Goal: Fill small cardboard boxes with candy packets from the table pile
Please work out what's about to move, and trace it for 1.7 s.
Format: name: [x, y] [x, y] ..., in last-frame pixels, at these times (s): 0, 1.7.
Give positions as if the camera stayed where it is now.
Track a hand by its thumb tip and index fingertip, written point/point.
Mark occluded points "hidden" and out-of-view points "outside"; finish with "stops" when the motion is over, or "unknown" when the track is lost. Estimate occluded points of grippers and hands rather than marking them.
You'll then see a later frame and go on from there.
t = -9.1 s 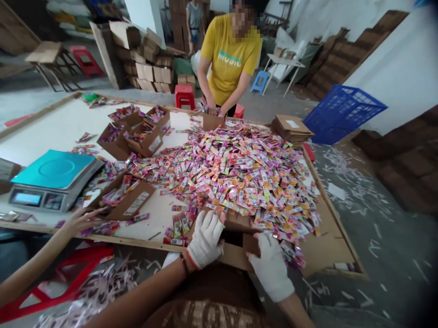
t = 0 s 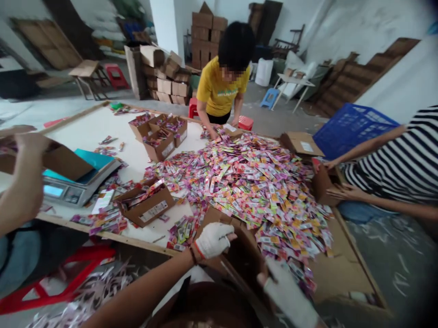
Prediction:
small brown cardboard box: [236, 255] [233, 242]
left hand: [236, 238]/[233, 241] [228, 273]/[238, 235]
right hand: [262, 271]/[263, 261] [248, 227]/[242, 225]

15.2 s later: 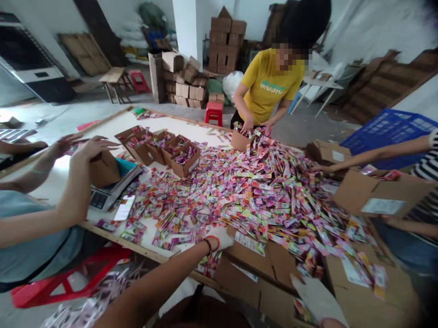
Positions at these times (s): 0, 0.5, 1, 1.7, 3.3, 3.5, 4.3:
small brown cardboard box with white label: [259, 278] [272, 263] [270, 273] [260, 267] [137, 259] [141, 252] [154, 229]
right hand: [291, 271]/[296, 282] [312, 307]/[310, 299] [310, 268]/[302, 268] [287, 316]/[282, 309] [198, 221]/[195, 219] [190, 206]/[190, 198] [175, 214]/[173, 209]

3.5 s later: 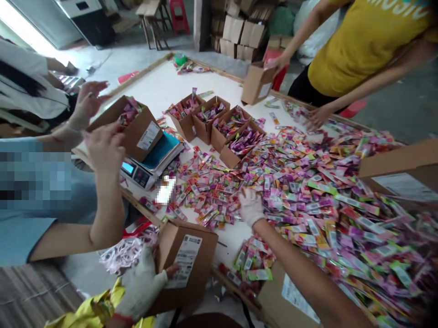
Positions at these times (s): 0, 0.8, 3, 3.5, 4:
small brown cardboard box with white label: [187, 269] [200, 240] hidden [235, 237] [228, 229]
right hand: [237, 210]/[238, 199] [227, 228]/[222, 218] [253, 230]/[247, 215] [245, 249]/[238, 236] [239, 241]/[236, 239]

